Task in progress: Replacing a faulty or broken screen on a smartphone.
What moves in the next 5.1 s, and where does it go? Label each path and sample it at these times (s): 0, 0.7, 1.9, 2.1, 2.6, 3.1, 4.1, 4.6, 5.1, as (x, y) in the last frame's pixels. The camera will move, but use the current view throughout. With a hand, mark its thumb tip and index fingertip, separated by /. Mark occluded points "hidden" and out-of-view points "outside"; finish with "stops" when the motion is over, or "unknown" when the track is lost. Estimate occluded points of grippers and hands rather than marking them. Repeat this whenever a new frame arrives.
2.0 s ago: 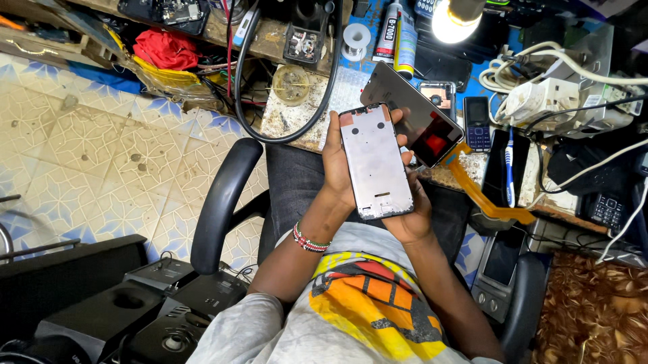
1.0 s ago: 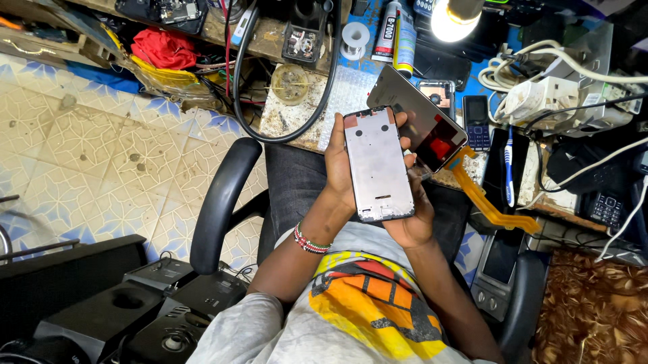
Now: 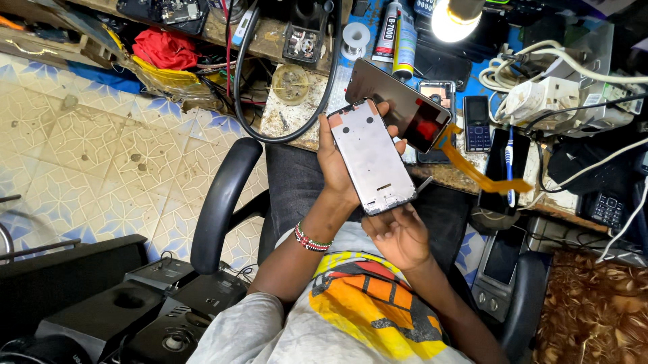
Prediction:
smartphone body with exposed silver frame: (372, 157) (378, 161) (375, 157) (376, 158) (379, 161) (368, 155) (365, 153) (367, 156) (377, 171)
replacement screen with orange flex cable: (401, 104) (409, 112) (404, 107) (405, 109) (406, 111) (392, 100) (394, 101) (397, 103) (427, 135)
thin metal pry tool: (422, 186) (426, 179) (429, 182) (430, 183) (430, 188) (432, 198) (460, 177) (471, 169) hidden
left hand: (324, 115)/(376, 99) (332, 116)/(384, 104) (327, 116)/(380, 102) (328, 117)/(381, 103) (329, 118)/(384, 105) (316, 114)/(369, 96) (318, 110)/(375, 97) (320, 110)/(383, 103) (355, 110)/(411, 130)
right hand: (395, 208)/(405, 217) (393, 204)/(396, 206) (394, 203)/(398, 199) (390, 199)/(398, 197) (401, 202)/(398, 195) (401, 207)/(406, 212) (396, 215)/(387, 204) (465, 164)/(472, 149) (504, 161)/(473, 158)

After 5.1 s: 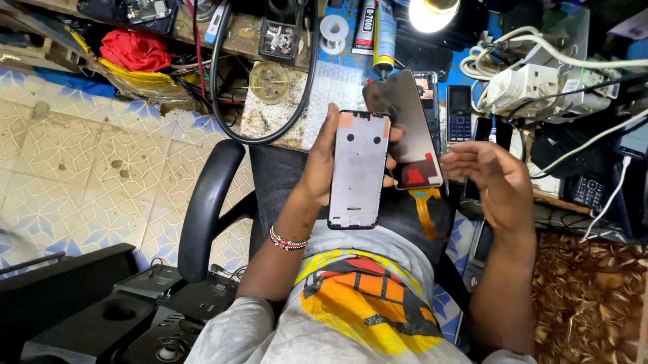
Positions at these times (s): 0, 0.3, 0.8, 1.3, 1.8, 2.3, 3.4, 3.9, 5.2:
smartphone body with exposed silver frame: (358, 169) (372, 181) (355, 166) (343, 147) (317, 135) (322, 137) (323, 132) (321, 134) (329, 137)
replacement screen with orange flex cable: (406, 129) (423, 150) (455, 150) (542, 182) (530, 232) (502, 229) (470, 187) (431, 183) (409, 177)
left hand: (331, 107)/(391, 125) (361, 113)/(421, 147) (332, 102)/(393, 123) (289, 107)/(346, 99) (253, 115)/(311, 87) (262, 122)/(318, 88) (279, 133)/(324, 84) (265, 121)/(322, 80) (285, 134)/(335, 91)
right hand: (485, 151)/(455, 149) (448, 176)/(419, 171) (481, 178)/(421, 143) (482, 200)/(508, 148) (457, 236)/(500, 192) (433, 234)/(477, 188) (398, 206)/(443, 149) (371, 201)/(409, 149) (361, 201)/(390, 148)

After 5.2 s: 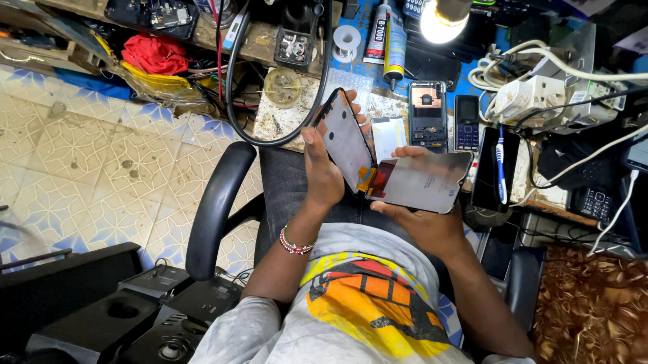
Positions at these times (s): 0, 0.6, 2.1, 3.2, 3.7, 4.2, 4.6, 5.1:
smartphone body with exposed silver frame: (344, 140) (343, 139) (369, 153) (370, 151) stops
replacement screen with orange flex cable: (420, 181) (426, 163) (419, 149) (421, 160) (415, 150) (404, 148) (395, 148) (388, 150)
left hand: (303, 135)/(351, 96) (303, 116)/(342, 93) (389, 129)/(364, 109) (396, 129)/(362, 112) (399, 133)/(369, 109) (403, 134)/(374, 110) (402, 132)/(372, 112) (397, 129)/(371, 106)
right hand: (372, 204)/(402, 152) (381, 198)/(412, 140) (391, 205)/(393, 150) (397, 200)/(393, 156) (397, 196)/(392, 157) (393, 191)/(385, 146) (388, 190)/(380, 140) (383, 188)/(380, 134)

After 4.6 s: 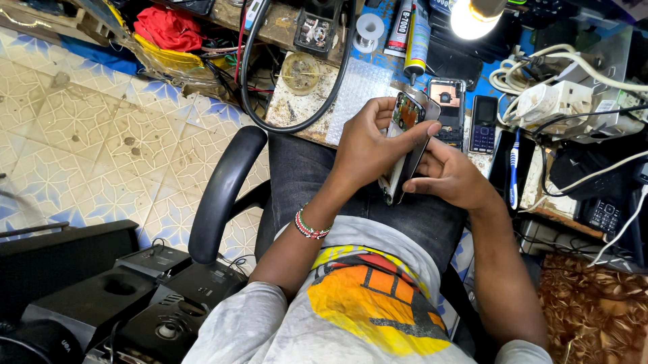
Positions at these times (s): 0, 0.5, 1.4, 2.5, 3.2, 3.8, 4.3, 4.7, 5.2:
smartphone body with exposed silver frame: (400, 145) (397, 143) (380, 129) (397, 106) stops
replacement screen with orange flex cable: (416, 145) (411, 145) (389, 130) (411, 106) (414, 102) stops
left hand: (433, 128)/(398, 105) (426, 125)/(398, 99) (374, 89)/(376, 81) (404, 61)/(393, 62) (400, 61)/(394, 60) (399, 65)/(379, 52) (406, 63)/(395, 54) (406, 63)/(395, 54) (401, 67)/(382, 51)
right hand: (406, 187)/(400, 135) (401, 184)/(401, 129) (437, 181)/(445, 164) (426, 153)/(421, 144) (432, 155)/(429, 144) (432, 155)/(429, 148) (431, 158)/(430, 152) stops

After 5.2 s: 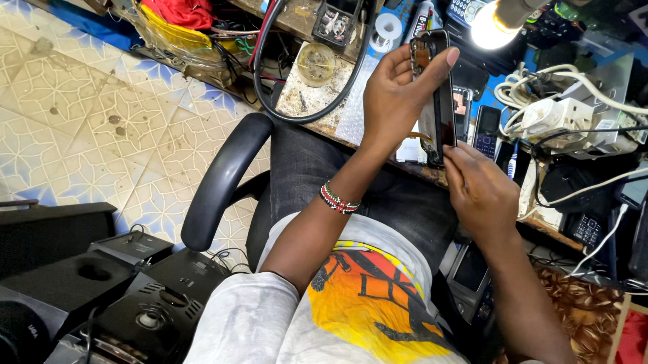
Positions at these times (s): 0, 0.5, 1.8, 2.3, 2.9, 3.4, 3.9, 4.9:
smartphone body with exposed silver frame: (429, 100) (433, 117) (418, 107) (426, 105) (438, 111) (419, 104) (387, 99) (383, 101)
replacement screen with orange flex cable: (444, 99) (444, 117) (496, 113) (491, 114) (450, 116) (436, 112) (403, 92) (398, 93)
left hand: (449, 58)/(415, 45) (452, 92)/(449, 62) (398, 69)/(426, 41) (414, 79)/(433, 39) (450, 107)/(451, 54) (420, 93)/(433, 54) (379, 68)/(403, 43) (373, 67)/(396, 40)
right hand: (448, 159)/(446, 148) (443, 166)/(449, 113) (449, 171)/(492, 102) (444, 172)/(491, 107) (435, 173)/(452, 108) (424, 164)/(439, 99) (387, 147)/(422, 117) (384, 150)/(414, 110)

